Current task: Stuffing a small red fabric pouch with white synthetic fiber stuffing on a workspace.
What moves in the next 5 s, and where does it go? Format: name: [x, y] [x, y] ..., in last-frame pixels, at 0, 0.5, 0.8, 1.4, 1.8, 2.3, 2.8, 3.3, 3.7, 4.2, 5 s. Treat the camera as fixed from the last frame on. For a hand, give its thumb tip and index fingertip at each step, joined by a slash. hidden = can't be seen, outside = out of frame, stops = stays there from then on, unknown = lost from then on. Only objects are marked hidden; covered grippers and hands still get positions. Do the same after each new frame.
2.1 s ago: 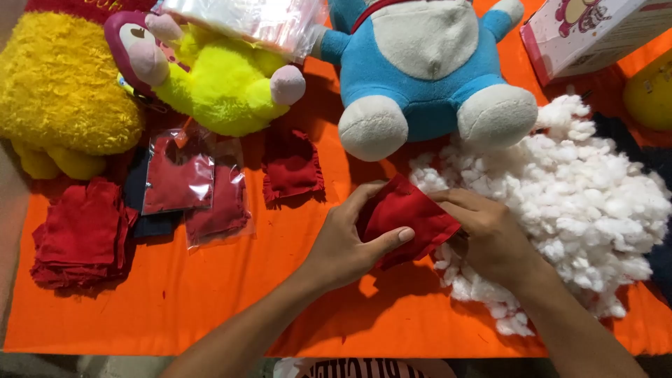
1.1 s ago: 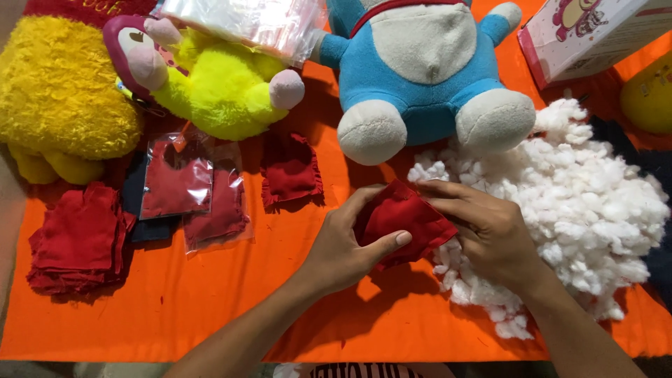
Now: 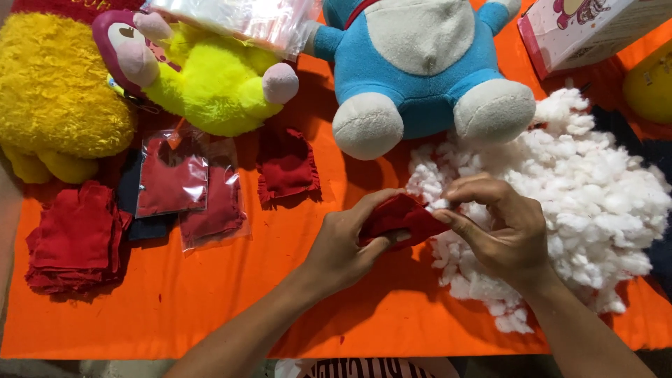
small red fabric pouch: [403, 219] [405, 228] [404, 230] [409, 233] [414, 230] [412, 224] [416, 232] [411, 231] [410, 223] [411, 232] [413, 226]
left hand: [392, 236]/[400, 190] [410, 243]/[411, 210] [405, 240]/[407, 210] [409, 247]/[412, 214] [405, 237]/[408, 213] [403, 233]/[402, 206] [408, 237]/[411, 214] [404, 236]/[407, 213] [399, 230]/[404, 206] [407, 236]/[410, 213] [400, 230]/[404, 215]
right hand: [437, 219]/[453, 196] [427, 239]/[411, 228] [425, 238]/[421, 222] [431, 243]/[407, 238] [423, 241]/[417, 233] [432, 230]/[428, 229] [424, 242]/[422, 251] [418, 245]/[414, 248] [425, 235]/[425, 235] [423, 243]/[408, 246] [428, 240]/[415, 237]

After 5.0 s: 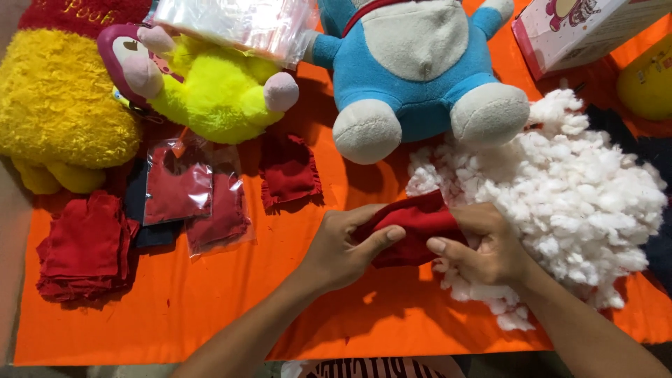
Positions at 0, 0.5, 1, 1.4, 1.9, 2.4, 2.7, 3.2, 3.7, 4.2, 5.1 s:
small red fabric pouch: [413, 227] [413, 237] [410, 234] [412, 235] [414, 242] [393, 209] [392, 210] [401, 222] [407, 234] [404, 224] [397, 216]
left hand: [400, 230]/[404, 216] [405, 228]/[415, 212] [401, 227]/[410, 208] [403, 229]/[413, 210] [408, 238]/[418, 216] [378, 202]/[381, 192] [376, 201]/[384, 194] [391, 212]/[398, 207] [401, 225]/[411, 218] [394, 214]/[403, 206] [398, 229]/[382, 185]
right hand: [427, 240]/[415, 237] [415, 252]/[422, 266] [415, 253]/[429, 269] [423, 242]/[440, 264] [410, 255]/[426, 269] [457, 201]/[435, 200] [452, 212]/[435, 195] [432, 205]/[418, 192] [436, 198]/[418, 186] [432, 205]/[418, 193] [442, 194]/[429, 176]

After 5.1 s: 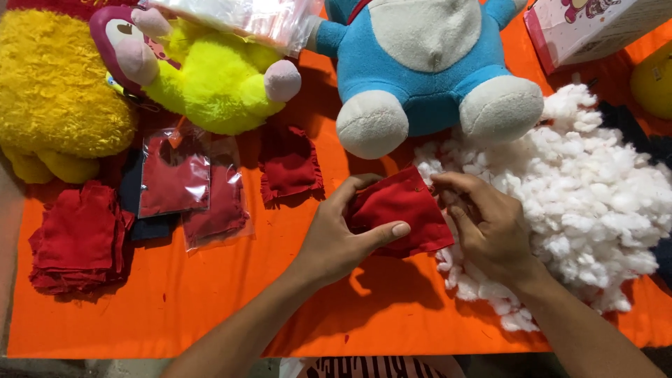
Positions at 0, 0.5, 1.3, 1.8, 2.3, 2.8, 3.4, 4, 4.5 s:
small red fabric pouch: [401, 214] [400, 216] [406, 225] [410, 222] [410, 225] [416, 231] [414, 213] [411, 221] [411, 221]
left hand: [403, 228]/[386, 182] [402, 226]/[390, 187] [406, 238]/[407, 204] [405, 225]/[404, 198] [407, 227]/[408, 204] [413, 232]/[414, 212] [410, 236]/[409, 207] stops
right hand: [448, 192]/[435, 173] [444, 214]/[443, 194] [421, 244]/[404, 234] [430, 230]/[420, 223] [436, 238]/[423, 230] [414, 255]/[411, 256] [426, 224]/[428, 217] [414, 239]/[415, 236] [418, 233]/[409, 231]

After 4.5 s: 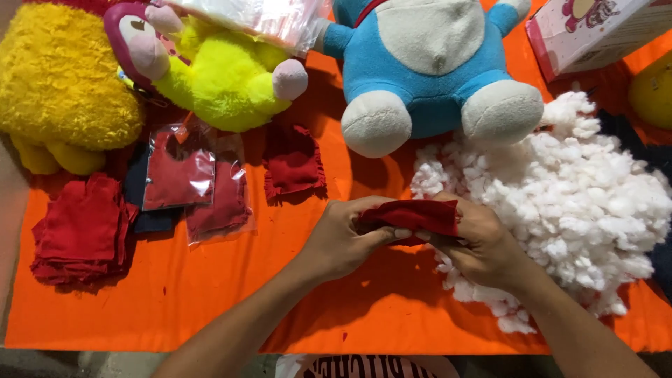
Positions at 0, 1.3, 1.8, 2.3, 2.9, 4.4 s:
left hand: [401, 229]/[410, 207] [404, 231]/[413, 207] [405, 232]/[414, 208] [406, 228]/[415, 209] [413, 232]/[425, 204] [401, 230]/[411, 207]
right hand: [418, 231]/[410, 228] [413, 237]/[414, 240] [423, 229]/[420, 223] [427, 225]/[424, 224] [417, 231]/[419, 215] [418, 235]/[411, 223]

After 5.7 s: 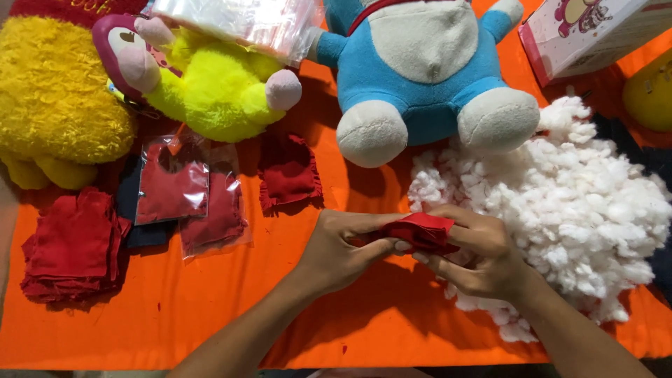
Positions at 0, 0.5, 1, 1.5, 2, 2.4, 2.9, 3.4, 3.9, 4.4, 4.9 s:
small red fabric pouch: [413, 232] [416, 231] [409, 235] [408, 229] [405, 221] [409, 222] [404, 223] [399, 222] [395, 232] [392, 220] [396, 225]
left hand: [400, 238]/[410, 212] [400, 238]/[409, 217] [396, 239]/[407, 218] [391, 234]/[407, 214] [391, 232]/[405, 211] [392, 231]/[404, 210] [394, 235]/[404, 212] [392, 236]/[401, 211] [402, 250]/[411, 219] [400, 240]/[398, 214] [407, 240]/[400, 224]
right hand: [417, 251]/[412, 237] [424, 255]/[417, 241] [416, 257]/[408, 243] [413, 240]/[419, 228] [416, 241]/[424, 219] [411, 237]/[444, 245] [412, 238]/[416, 228] [411, 235]/[425, 228] [405, 240]/[410, 229] [421, 228]/[410, 209] [427, 218]/[414, 210]

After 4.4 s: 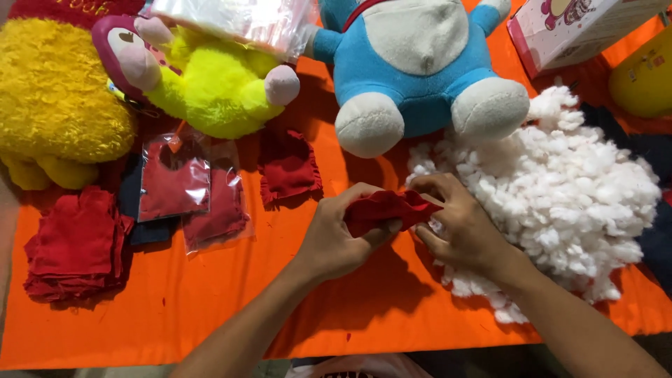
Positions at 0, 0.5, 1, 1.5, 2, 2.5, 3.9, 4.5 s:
small red fabric pouch: [391, 210] [395, 214] [399, 214] [401, 214] [397, 222] [402, 221] [416, 217] [409, 217]
left hand: [400, 227]/[397, 202] [406, 226]/[399, 211] [406, 225]/[406, 201] [401, 222]/[399, 207] [402, 227]/[410, 210] [401, 225]/[415, 208] [410, 237]/[416, 215] [403, 227]/[412, 208]
right hand: [419, 217]/[407, 199] [425, 207]/[412, 200] [420, 202]/[414, 190] [438, 201]/[435, 190] [426, 219]/[435, 203] [428, 210]/[429, 200] [411, 229]/[417, 228] [409, 224]/[425, 235]

